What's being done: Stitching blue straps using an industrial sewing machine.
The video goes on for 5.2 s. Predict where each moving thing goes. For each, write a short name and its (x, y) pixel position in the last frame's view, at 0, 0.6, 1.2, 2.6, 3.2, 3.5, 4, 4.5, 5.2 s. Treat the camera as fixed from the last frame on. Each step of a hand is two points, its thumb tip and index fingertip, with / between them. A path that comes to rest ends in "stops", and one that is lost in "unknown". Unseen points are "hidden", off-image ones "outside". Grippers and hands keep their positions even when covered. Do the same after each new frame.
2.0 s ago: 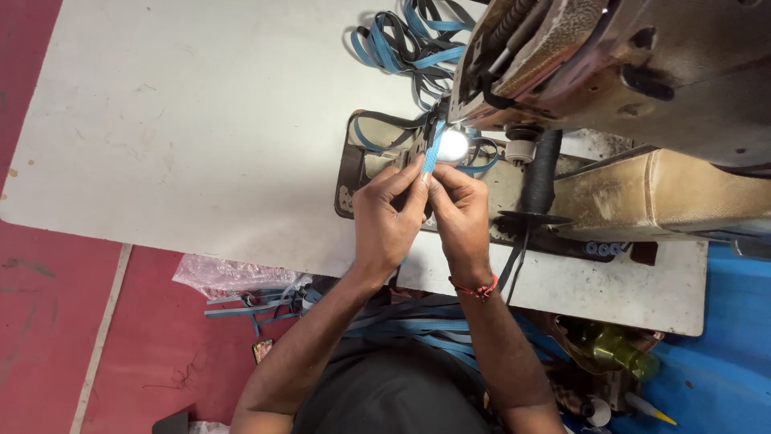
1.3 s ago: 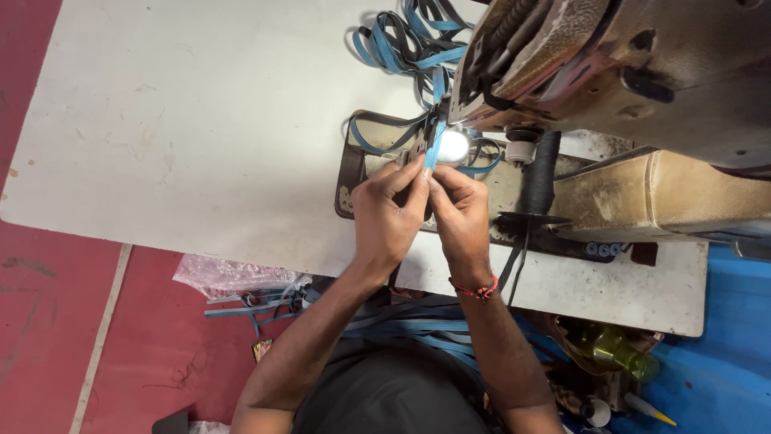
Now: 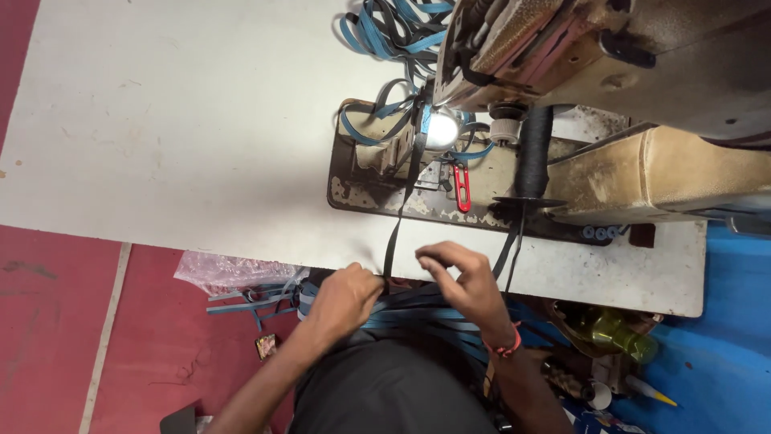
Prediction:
blue strap: hidden hidden (382, 255) (436, 233) (403, 264) (377, 229) (408, 203) (408, 204) (418, 154)
long black tape: (404, 205) (404, 205) (404, 205) (404, 205) (404, 205) (405, 203) (387, 255) (384, 258) (386, 272)
left hand: (384, 287)/(380, 284) (374, 300)/(376, 297) (384, 266)/(381, 253) (396, 247)/(409, 223) (414, 226)/(419, 211) (386, 180)/(392, 171) (409, 162)/(402, 150) (412, 153)/(401, 141) (416, 172)/(412, 147)
right hand: (425, 262)/(420, 253) (400, 279)/(396, 270) (414, 296)/(408, 271) (419, 204)/(400, 192) (404, 235)/(390, 241) (444, 180)/(425, 186) (409, 181)/(390, 181) (405, 176)/(388, 177) (417, 173)/(402, 162)

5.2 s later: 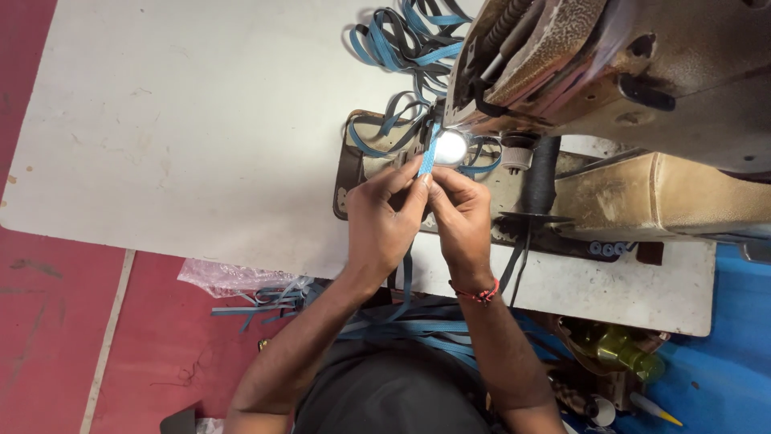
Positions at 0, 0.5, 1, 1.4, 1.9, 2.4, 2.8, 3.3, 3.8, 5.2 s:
long black tape: (393, 277) (394, 278) (388, 284) (393, 281) (393, 280) (397, 277) (401, 272) (405, 262) (400, 275) (400, 272)

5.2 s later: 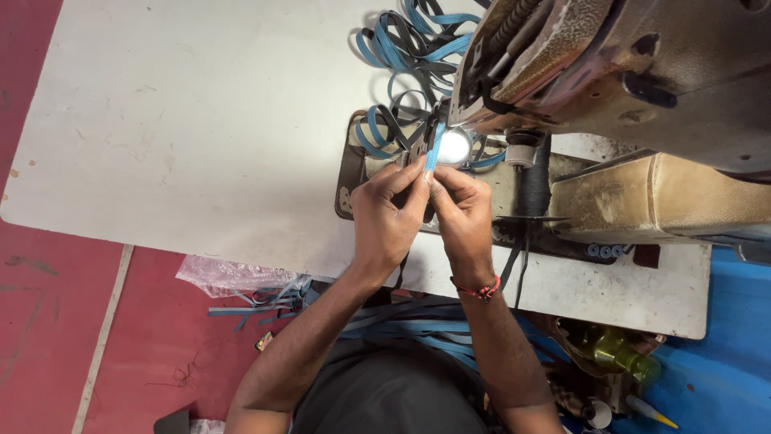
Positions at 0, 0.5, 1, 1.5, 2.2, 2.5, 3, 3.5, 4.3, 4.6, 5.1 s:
blue strap: (432, 157) (415, 175) (414, 177) (416, 175) (422, 169) (419, 166) (426, 156) (425, 159) (423, 158) (430, 155) (430, 155)
long black tape: (402, 270) (410, 240) (411, 240) (413, 241) (412, 241) (413, 241) (416, 231) (409, 238) (410, 237) (408, 238) (404, 255)
left hand: (428, 175)/(428, 155) (416, 154)/(425, 149) (414, 156)/(418, 140) (413, 152)/(416, 129) (424, 186)/(413, 166) (415, 188)/(422, 189) (422, 167)/(426, 176) (432, 163)/(423, 183) (434, 160)/(411, 157) (420, 163)/(410, 158) (425, 170)/(420, 152)
right hand: (428, 178)/(413, 169) (423, 178)/(410, 176) (425, 180)/(411, 180) (425, 180)/(434, 161) (416, 204)/(427, 188) (422, 202)/(423, 189) (422, 208)/(421, 188) (422, 191)/(417, 168) (433, 172)/(418, 169) (432, 171)/(416, 174) (429, 170)/(410, 168)

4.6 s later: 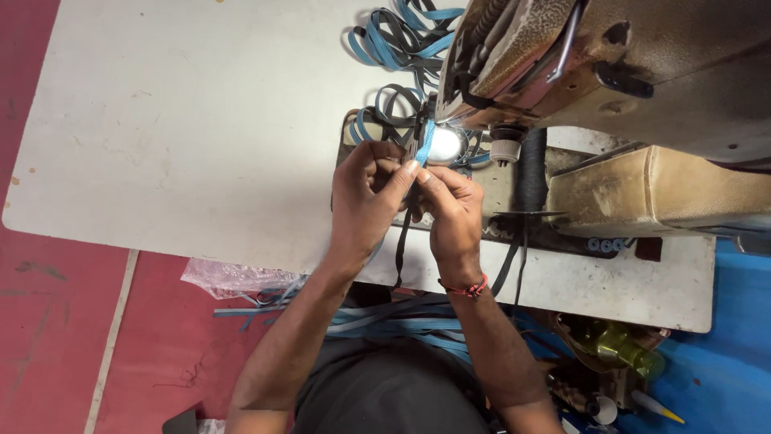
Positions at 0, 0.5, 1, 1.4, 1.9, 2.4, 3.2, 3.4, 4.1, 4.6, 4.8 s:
long black tape: (402, 239) (398, 256) (396, 251) (397, 256) (398, 254) (392, 264) (397, 254) (394, 259) stops
left hand: (411, 164)/(402, 159) (417, 171)/(411, 153) stops

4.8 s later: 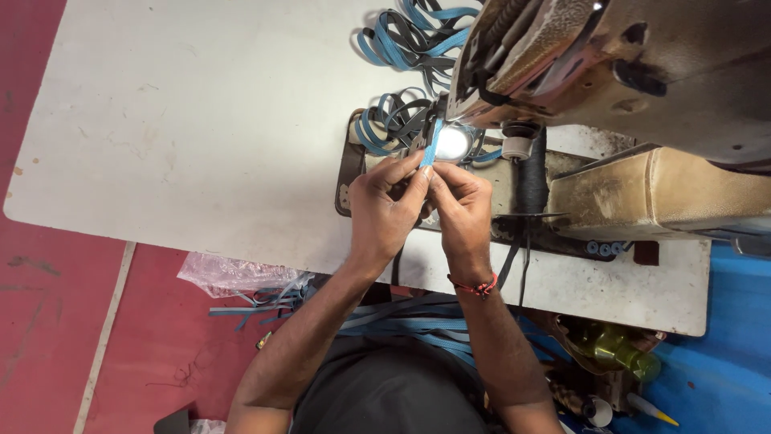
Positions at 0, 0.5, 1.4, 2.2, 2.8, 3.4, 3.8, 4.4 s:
blue strap: (430, 154) (430, 155) (406, 195) (429, 156) stops
long black tape: (398, 260) (400, 255) (406, 238) (395, 270) (402, 267) (397, 265) (391, 272) (390, 273)
left hand: (426, 173)/(425, 150) (426, 173)/(425, 150) (415, 160)/(425, 148) (427, 176)/(427, 149) stops

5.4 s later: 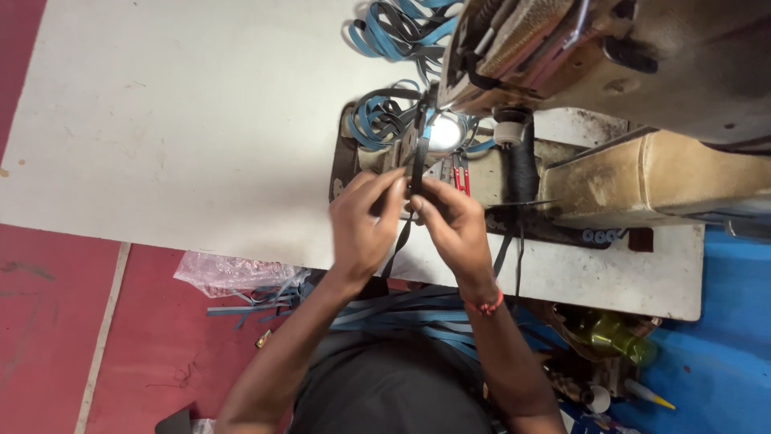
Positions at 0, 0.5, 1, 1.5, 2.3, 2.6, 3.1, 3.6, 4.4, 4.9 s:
long black tape: (408, 222) (404, 205) stops
bundle of blue straps: (400, 317) (400, 317) (400, 317) (400, 317) (420, 310) (449, 313) (471, 312) (549, 312) (303, 194) (247, 188)
left hand: (400, 183)/(402, 170) (369, 311)/(376, 301) (376, 303)/(383, 294) (381, 298)/(388, 286) (409, 328)/(406, 317) (424, 319)/(418, 311) (420, 312)/(410, 311) (405, 304)/(410, 299) (303, 186)/(319, 192) outside
right hand: (416, 201)/(411, 180) (408, 272)/(402, 262) (399, 286)/(396, 275) (401, 289)/(398, 275) (411, 313)/(412, 282) (436, 331)/(431, 298) (481, 327)/(464, 300) (517, 309)/(491, 272) (384, 250)/(394, 199) (297, 296)/(280, 275)

